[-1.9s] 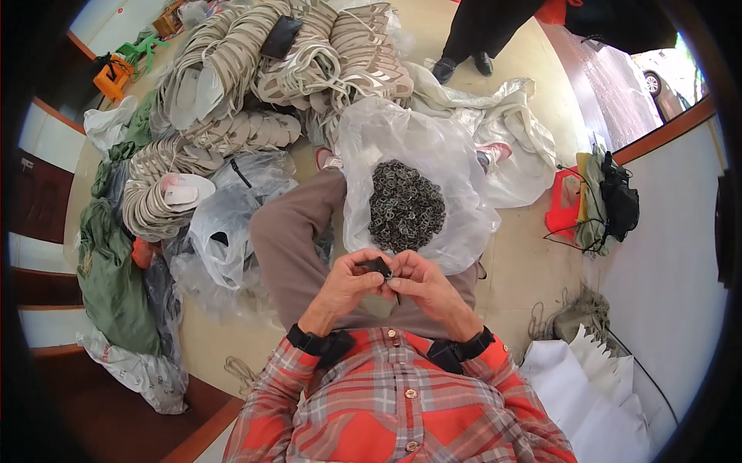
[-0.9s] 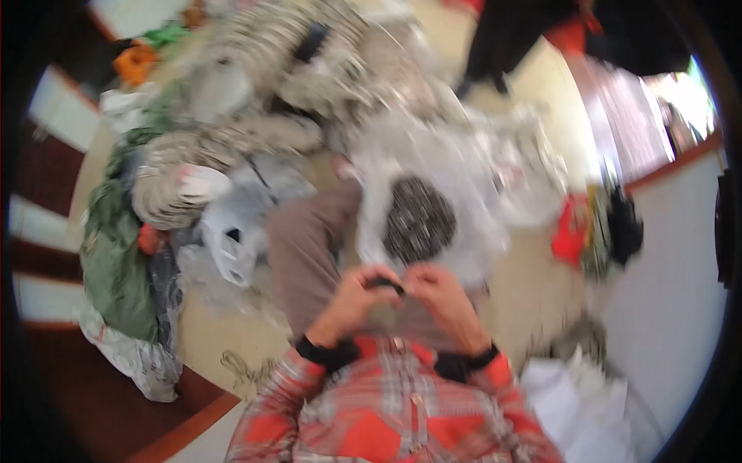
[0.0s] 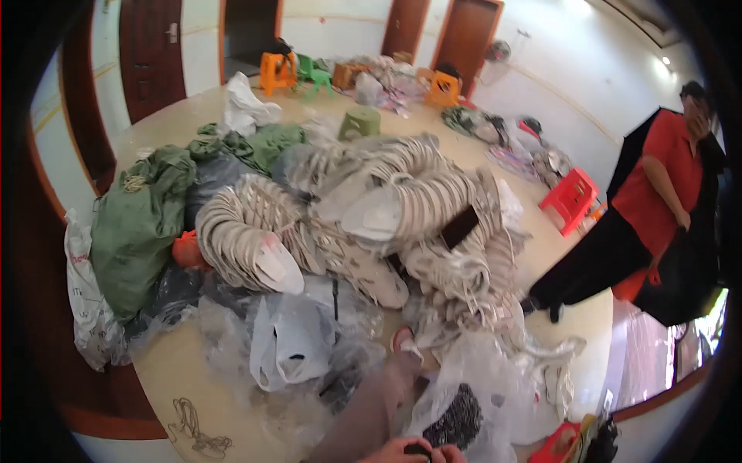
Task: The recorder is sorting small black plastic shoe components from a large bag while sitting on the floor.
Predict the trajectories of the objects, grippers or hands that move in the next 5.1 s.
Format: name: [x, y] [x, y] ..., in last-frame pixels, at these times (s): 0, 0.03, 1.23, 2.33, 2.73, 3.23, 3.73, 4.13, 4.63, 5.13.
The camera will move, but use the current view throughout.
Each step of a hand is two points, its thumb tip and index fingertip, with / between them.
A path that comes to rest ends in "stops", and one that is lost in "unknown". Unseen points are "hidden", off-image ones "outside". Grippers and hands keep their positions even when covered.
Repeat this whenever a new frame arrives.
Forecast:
black strap with buckle: [419, 450] [419, 451] outside outside outside [389, 446] [346, 378] hidden hidden hidden
left hand: [426, 455]/[431, 449] [425, 457]/[431, 449] outside outside outside [388, 430]/[400, 433] [336, 390]/[333, 384] [285, 353]/[284, 345] [281, 325]/[281, 315] [233, 360]/[233, 358]
right hand: [436, 450]/[434, 456] [437, 452]/[435, 459] outside outside outside outside [495, 458]/[495, 449] [508, 443]/[509, 433] [480, 444]/[477, 440] [463, 455]/[454, 456]

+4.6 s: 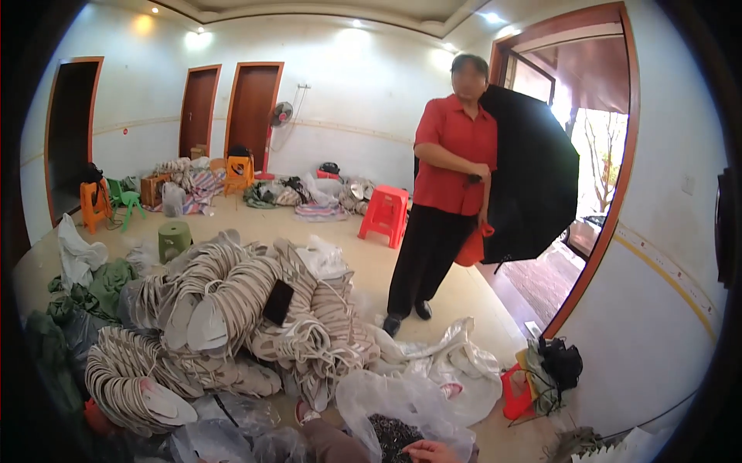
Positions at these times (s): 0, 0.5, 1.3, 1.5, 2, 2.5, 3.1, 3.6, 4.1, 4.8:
black strap: hidden hidden [472, 449] [466, 451] [445, 457] [434, 456] outside outside outside outside
small metal buckle: hidden hidden hidden hidden [390, 450] outside outside outside outside outside
left hand: [203, 458]/[197, 451] outside [383, 457]/[382, 449] [400, 460]/[400, 451] [387, 445]/[385, 446] outside/[401, 462] outside outside outside outside
right hand: [413, 450]/[408, 449] outside [477, 456]/[470, 454] [470, 459]/[462, 460] [455, 459]/[442, 462] outside/[438, 452] outside outside outside outside

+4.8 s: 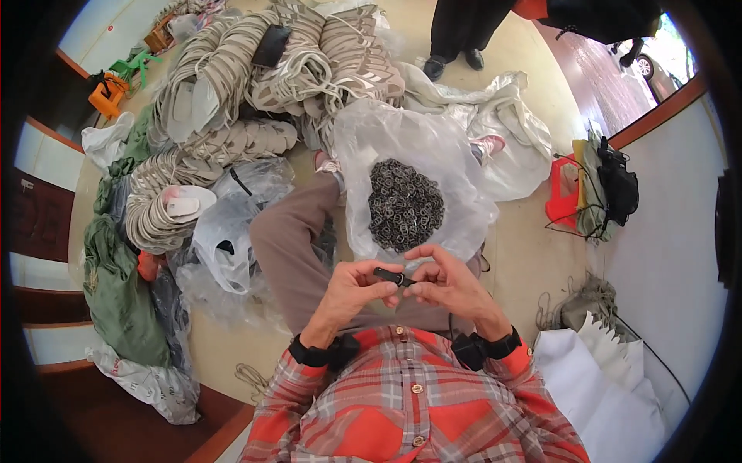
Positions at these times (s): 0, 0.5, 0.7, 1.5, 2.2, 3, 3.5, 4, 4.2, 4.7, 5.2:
black strap: [394, 277] [393, 278] [380, 277] [379, 282] [380, 299] [404, 285] [397, 283] [398, 295] [399, 293] [404, 265] [411, 264]
left hand: [394, 286]/[400, 267] [400, 287]/[398, 275] [396, 275]/[391, 261] [394, 280]/[395, 270] [384, 281]/[392, 280] [402, 273]/[412, 259] [401, 264]/[408, 256] [403, 275]/[405, 268] [406, 269]/[404, 265] [400, 269]/[406, 261] [407, 268]/[413, 263]
right hand: [412, 288]/[407, 260] [413, 278]/[409, 256] [399, 285]/[396, 271] [394, 284]/[394, 273] [384, 288]/[385, 275] [405, 260]/[413, 256] [400, 260]/[409, 256] [409, 284]/[406, 273] [408, 274]/[408, 266] [413, 249]/[410, 260] [416, 249]/[412, 259]

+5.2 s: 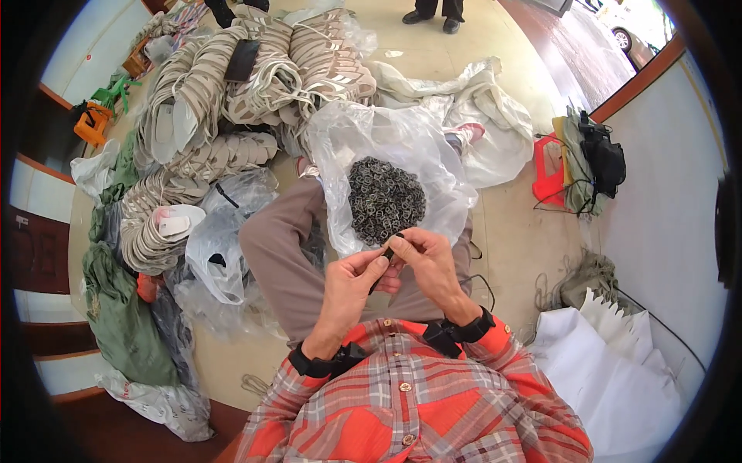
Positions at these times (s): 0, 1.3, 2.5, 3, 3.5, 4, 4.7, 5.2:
black strap: [388, 253] [385, 261] [368, 283] [367, 284] [372, 288] [376, 292] [355, 277] [361, 261]
small metal buckle: hidden hidden hidden hidden hidden hidden [357, 273] [367, 262]
left hand: [384, 258]/[392, 253] [382, 266]/[386, 262] [377, 276]/[376, 268] [378, 281]/[380, 273] [380, 276]/[384, 267] [386, 284]/[387, 276] [358, 277]/[366, 257] [356, 267]/[358, 255]

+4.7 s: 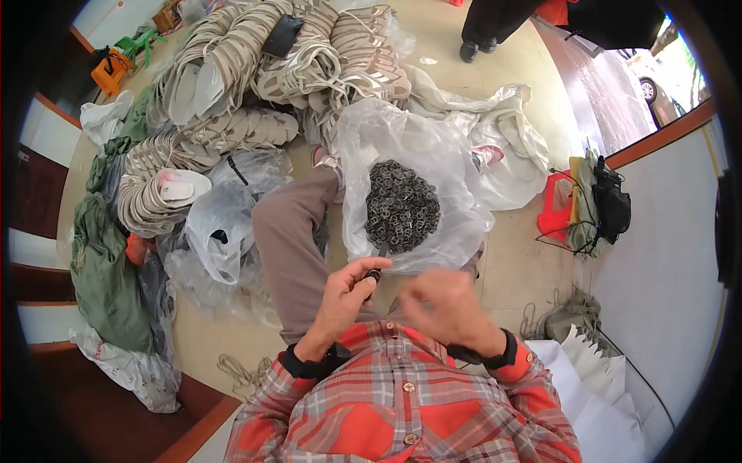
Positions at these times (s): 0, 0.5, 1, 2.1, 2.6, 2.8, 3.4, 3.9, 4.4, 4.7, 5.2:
black strap: [371, 278] [382, 263] [377, 265] [374, 278] [374, 282] [370, 283] [376, 280] [374, 266] [252, 234] [282, 229] hidden
small metal buckle: [373, 274] [387, 265] [387, 272] [390, 284] [390, 289] [384, 290] [386, 284] [377, 265] hidden hidden hidden
left hand: [374, 278]/[385, 260] [376, 269]/[378, 256] [384, 280]/[391, 262] [390, 290]/[392, 277] [389, 298]/[391, 283] [392, 300]/[393, 282] [384, 293]/[375, 248] [346, 254]/[373, 261] [252, 234]/[258, 232] [283, 233]/[282, 236] [237, 242]/[233, 234]
right hand: [410, 304]/[404, 274] [394, 278]/[389, 271] [393, 276]/[384, 273] [397, 282]/[394, 274] [396, 288]/[395, 272] [390, 286]/[393, 275] [389, 286]/[393, 282] [389, 262]/[380, 272] [356, 290]/[355, 294] [358, 284]/[357, 286] [352, 272]/[352, 275]

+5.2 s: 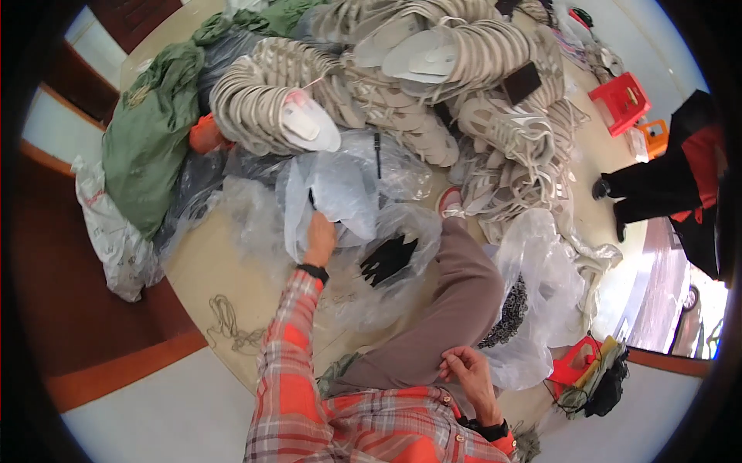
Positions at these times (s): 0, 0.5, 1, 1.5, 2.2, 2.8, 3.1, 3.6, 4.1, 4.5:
black strap: hidden hidden hidden [302, 246] [502, 371] [491, 362] [491, 369] [482, 372] [483, 378] [478, 384]
small metal buckle: hidden hidden hidden [495, 331] [480, 336] [457, 342] [475, 351] [482, 355] [481, 363] [478, 374]
left hand: [333, 224]/[333, 213] [314, 201]/[314, 196] [322, 211]/[318, 210] [295, 246]/[301, 248] [492, 370]/[492, 369] [459, 347]/[469, 333] [476, 350]/[482, 344] [480, 351]/[486, 350] [477, 365]/[486, 355] [472, 376]/[483, 368]
right hand: [450, 356]/[445, 356] [500, 337]/[496, 334] [497, 333]/[501, 329] [494, 332]/[499, 329] [516, 374]/[523, 367] [488, 380]/[492, 361] [489, 384]/[493, 370] [482, 388]/[485, 376] [481, 392]/[483, 380] [479, 395]/[479, 383]

